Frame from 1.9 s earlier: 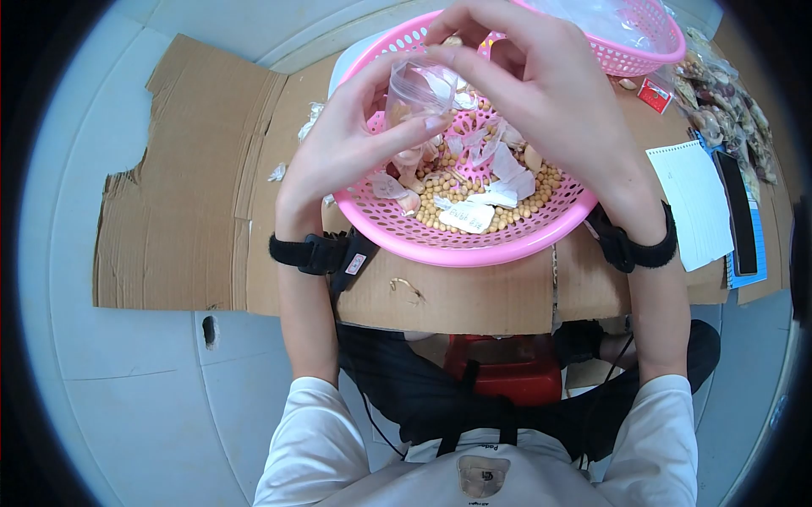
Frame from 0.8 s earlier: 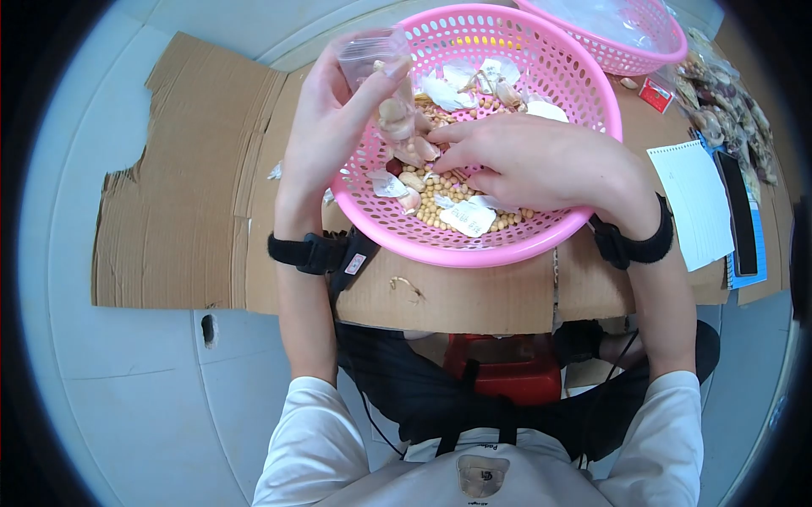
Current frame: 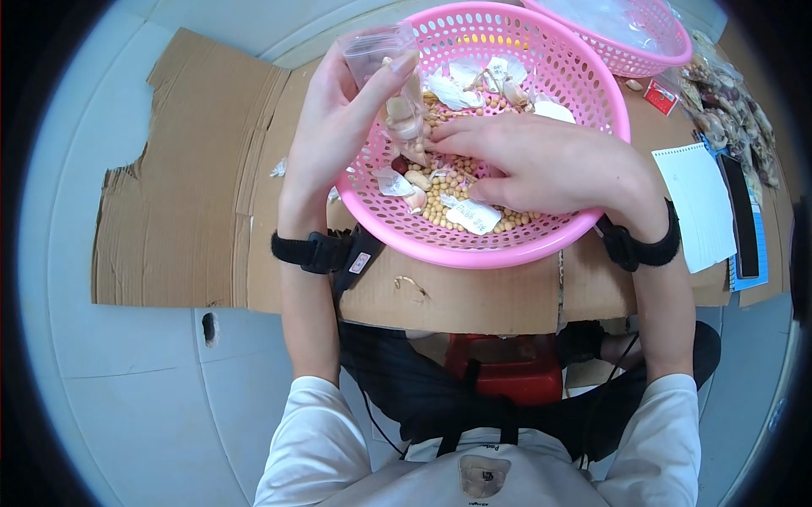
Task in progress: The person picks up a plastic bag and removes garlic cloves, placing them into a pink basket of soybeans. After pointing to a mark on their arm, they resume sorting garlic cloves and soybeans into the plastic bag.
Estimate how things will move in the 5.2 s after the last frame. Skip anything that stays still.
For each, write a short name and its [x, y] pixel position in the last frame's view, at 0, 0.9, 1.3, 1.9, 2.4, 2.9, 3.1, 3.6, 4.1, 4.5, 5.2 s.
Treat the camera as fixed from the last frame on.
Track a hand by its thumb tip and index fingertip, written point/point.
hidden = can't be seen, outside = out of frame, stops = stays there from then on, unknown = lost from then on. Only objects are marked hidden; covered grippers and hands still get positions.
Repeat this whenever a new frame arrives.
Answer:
small clear zip bag: [392, 80] [391, 81] [393, 81] [392, 82] [392, 82] [425, 108] [410, 102] [401, 89] stops
white garlic clove: hidden [478, 178] [466, 173] [463, 188] [445, 123] hidden hidden hidden hidden hidden hidden
white paper label with print: [475, 217] [475, 217] [475, 217] [475, 217] [475, 217] [475, 217] [475, 217] [458, 160] [472, 116] stops
small white paper scrap: hidden hidden hidden hidden hidden hidden hidden [454, 190] [454, 198] [475, 122] hidden
left hand: [409, 60]/[397, 33] [408, 62]/[398, 34] [409, 62]/[400, 35] [409, 62]/[398, 35] [413, 66]/[399, 35] [437, 120]/[439, 62] [427, 90]/[419, 58] [411, 67]/[404, 46] [404, 63]/[396, 44] [404, 58]/[388, 42] [404, 58]/[387, 40]
right hand: [482, 188]/[449, 157] [497, 177]/[486, 163] [475, 164]/[470, 160] [476, 188]/[482, 166] [461, 120]/[485, 125] [452, 70]/[466, 78] [464, 62]/[479, 72] [480, 170]/[477, 155] [484, 190]/[474, 182] [489, 142]/[476, 132] [489, 192]/[491, 191]

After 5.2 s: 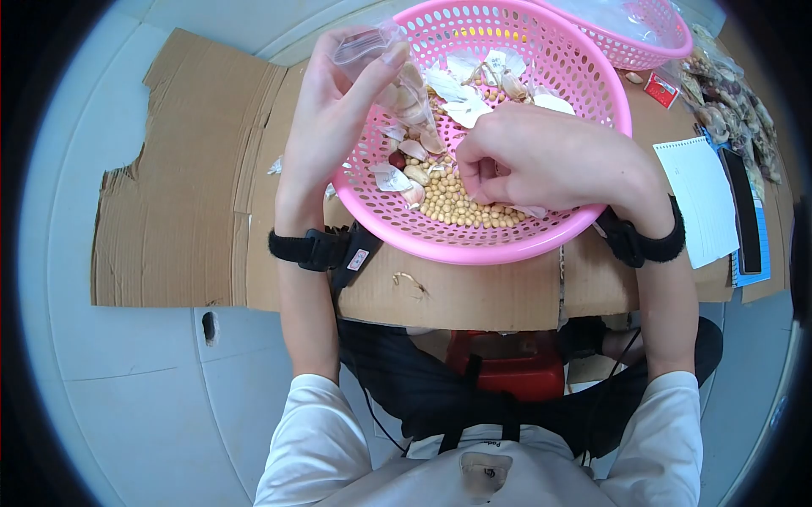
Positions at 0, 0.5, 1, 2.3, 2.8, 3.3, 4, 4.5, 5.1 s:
small clear zip bag: [391, 80] [398, 90] [421, 111] [401, 90] [402, 90] [401, 86] [401, 85] [417, 102] [430, 106]
left hand: [399, 51]/[382, 34] [426, 74]/[412, 43] [454, 123]/[446, 68] [422, 70]/[404, 34] [425, 72]/[407, 35] [422, 73]/[409, 37] [422, 71]/[408, 35] [443, 111]/[432, 55] [450, 137]/[448, 69]
right hand: [488, 186]/[489, 185] [477, 83]/[470, 77] [453, 60]/[432, 53] [478, 39]/[484, 32] [494, 209]/[489, 201] [477, 168]/[473, 167] [479, 160]/[456, 166] [444, 62]/[430, 53] [449, 54]/[436, 46]

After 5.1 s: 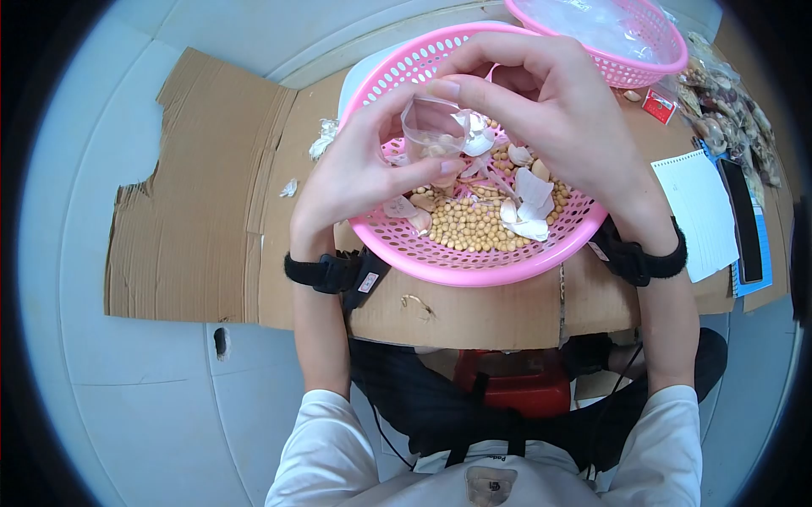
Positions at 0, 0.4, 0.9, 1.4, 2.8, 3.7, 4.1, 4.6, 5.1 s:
small clear zip bag: [434, 139] [437, 144] [443, 142] [428, 132] [423, 129] [440, 147] [421, 153] [428, 133] [432, 134]
left hand: [453, 168]/[450, 100] [452, 172]/[453, 103] [454, 179]/[443, 86] [445, 152]/[434, 84] [436, 139]/[429, 75] [446, 161]/[445, 90] [447, 148]/[426, 67] [438, 149]/[420, 85] [439, 149]/[420, 79]
right hand: [450, 91]/[438, 82] [446, 103]/[424, 88] [448, 101]/[450, 99] [445, 85]/[422, 81] [473, 188]/[473, 184] [448, 123]/[433, 112] [460, 57]/[447, 44] [460, 34]/[451, 40] [454, 56]/[444, 57]

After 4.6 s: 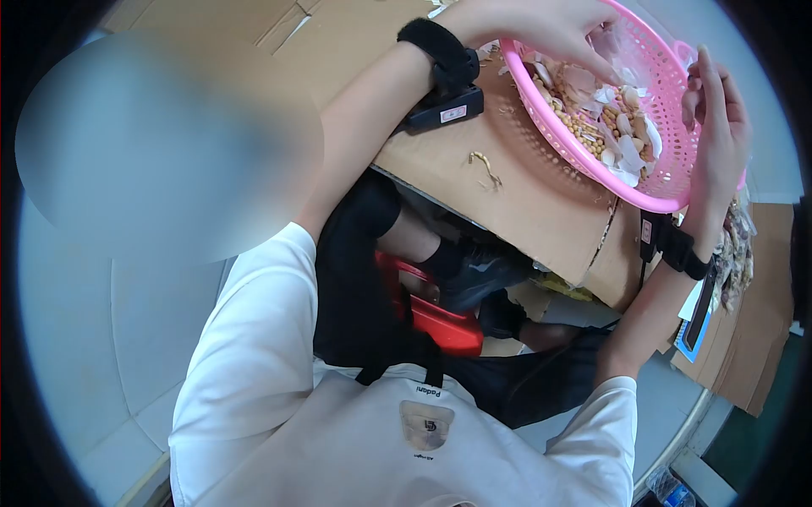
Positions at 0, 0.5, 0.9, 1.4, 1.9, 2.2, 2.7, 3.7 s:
small clear zip bag: [606, 61] [609, 64] [605, 52] [612, 46] [612, 47] [613, 48] [628, 63] [620, 66]
left hand: [619, 79]/[623, 34] [619, 79]/[627, 32] [621, 72]/[610, 35] [624, 69]/[619, 35] [628, 62]/[622, 36] [625, 61]/[622, 35] [613, 72]/[617, 45] [612, 79]/[616, 55]
right hand: [704, 64]/[685, 52] [688, 63]/[672, 50] [603, 113]/[601, 118] [591, 141]/[587, 143] [601, 115]/[603, 123] [606, 108]/[606, 118] [681, 62]/[666, 70] [660, 67]/[652, 63]

